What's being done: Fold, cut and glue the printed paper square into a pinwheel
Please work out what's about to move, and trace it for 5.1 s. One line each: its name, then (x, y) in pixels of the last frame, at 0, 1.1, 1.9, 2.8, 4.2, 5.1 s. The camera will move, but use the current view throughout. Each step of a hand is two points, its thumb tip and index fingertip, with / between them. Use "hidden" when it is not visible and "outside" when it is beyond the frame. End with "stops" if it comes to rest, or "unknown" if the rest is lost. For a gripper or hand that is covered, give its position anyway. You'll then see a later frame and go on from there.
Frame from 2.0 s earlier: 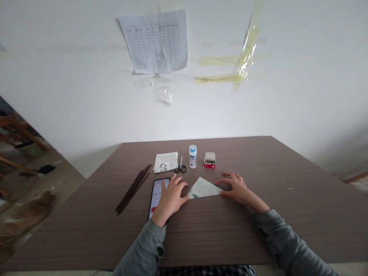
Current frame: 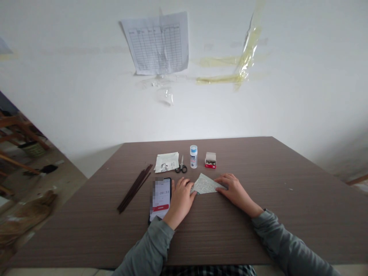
printed paper square: (205, 185) (207, 187) (206, 195) (207, 192) (205, 185) (205, 185)
left hand: (193, 191)/(196, 186) (193, 187)/(196, 192) (194, 192)/(197, 185) (198, 200)/(205, 191) (202, 196)/(200, 197) (192, 189)/(198, 185)
right hand: (216, 189)/(212, 184) (214, 190)/(217, 194) (217, 200)/(206, 194) (216, 198)/(208, 192) (216, 192)/(213, 197) (216, 188)/(213, 190)

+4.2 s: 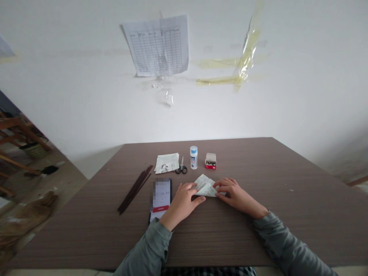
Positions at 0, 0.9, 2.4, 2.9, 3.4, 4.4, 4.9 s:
left hand: (202, 197)/(200, 199) (193, 190)/(198, 186) (193, 189)/(196, 191) (193, 189)/(197, 192) (193, 189)/(199, 187) (198, 190)/(205, 186) (201, 191)/(205, 186)
right hand: (216, 193)/(213, 198) (216, 189)/(213, 191) (216, 188)/(210, 187) stops

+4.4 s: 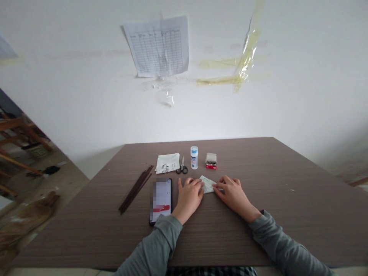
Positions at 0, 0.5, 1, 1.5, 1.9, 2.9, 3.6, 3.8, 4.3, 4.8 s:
left hand: (199, 190)/(205, 186) (201, 191)/(206, 185) (202, 191)/(206, 186) (201, 192)/(205, 185) (201, 192)/(205, 186) (202, 192)/(206, 186) (201, 193)/(204, 187) (198, 193)/(201, 189) (190, 193)/(195, 190) (184, 195)/(191, 189)
right hand: (216, 187)/(212, 188) (212, 188)/(213, 186) (214, 189)/(214, 182) (219, 188)/(221, 181) (222, 187)/(223, 181) (217, 188)/(212, 186) (212, 190)/(209, 183) stops

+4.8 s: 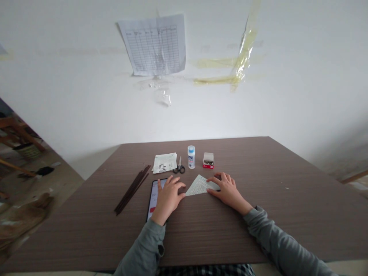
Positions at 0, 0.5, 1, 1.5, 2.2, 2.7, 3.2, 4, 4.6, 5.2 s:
left hand: (180, 195)/(187, 189) (179, 189)/(186, 183) (196, 192)/(200, 188) (198, 192)/(200, 187) (187, 193)/(192, 186) (183, 194)/(188, 188) (181, 194)/(190, 186) (196, 191)/(200, 187) (198, 191)/(200, 186) (190, 192)/(195, 184)
right hand: (208, 189)/(206, 182) (208, 189)/(206, 182) (207, 189)/(205, 182) (205, 191)/(205, 183) (217, 189)/(211, 179) (225, 190)/(215, 179) (224, 189)/(214, 181) (210, 189)/(206, 182) (207, 189)/(207, 182) (217, 189)/(214, 181)

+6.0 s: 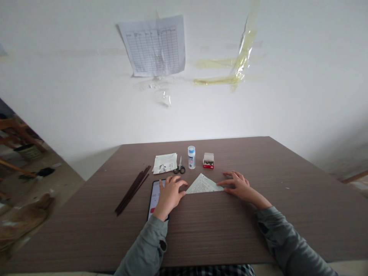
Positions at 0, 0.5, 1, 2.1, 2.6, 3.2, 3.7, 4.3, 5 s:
left hand: (181, 193)/(188, 187) (188, 192)/(194, 182) (197, 192)/(200, 186) (190, 192)/(193, 181) (181, 192)/(184, 181) (185, 190)/(189, 180) (198, 192)/(200, 184) (199, 191)/(199, 182) (194, 192)/(196, 184)
right hand: (225, 189)/(217, 185) (221, 186)/(215, 183) (210, 188)/(208, 182) (217, 190)/(212, 182) (221, 188)/(214, 184) (219, 186)/(213, 183) (207, 191)/(203, 182) (206, 190)/(204, 180) (214, 189)/(209, 177)

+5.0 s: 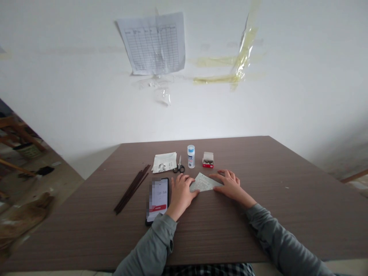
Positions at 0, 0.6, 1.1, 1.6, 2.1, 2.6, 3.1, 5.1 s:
printed paper square: (202, 183) (203, 183) (202, 183) (202, 183) (202, 183) (202, 183) (203, 183) (206, 193)
left hand: (194, 191)/(195, 183) (185, 192)/(189, 184) (181, 194)/(185, 185) (181, 193)/(185, 183) (190, 192)/(191, 184) (189, 192)/(192, 185) (189, 192)/(192, 186) (191, 195)/(193, 190)
right hand: (213, 188)/(208, 177) (220, 188)/(211, 176) (225, 187)/(214, 177) (225, 187)/(216, 177) (217, 185)/(212, 180) (217, 186)/(212, 181) (218, 186)/(213, 183) (215, 188)/(218, 189)

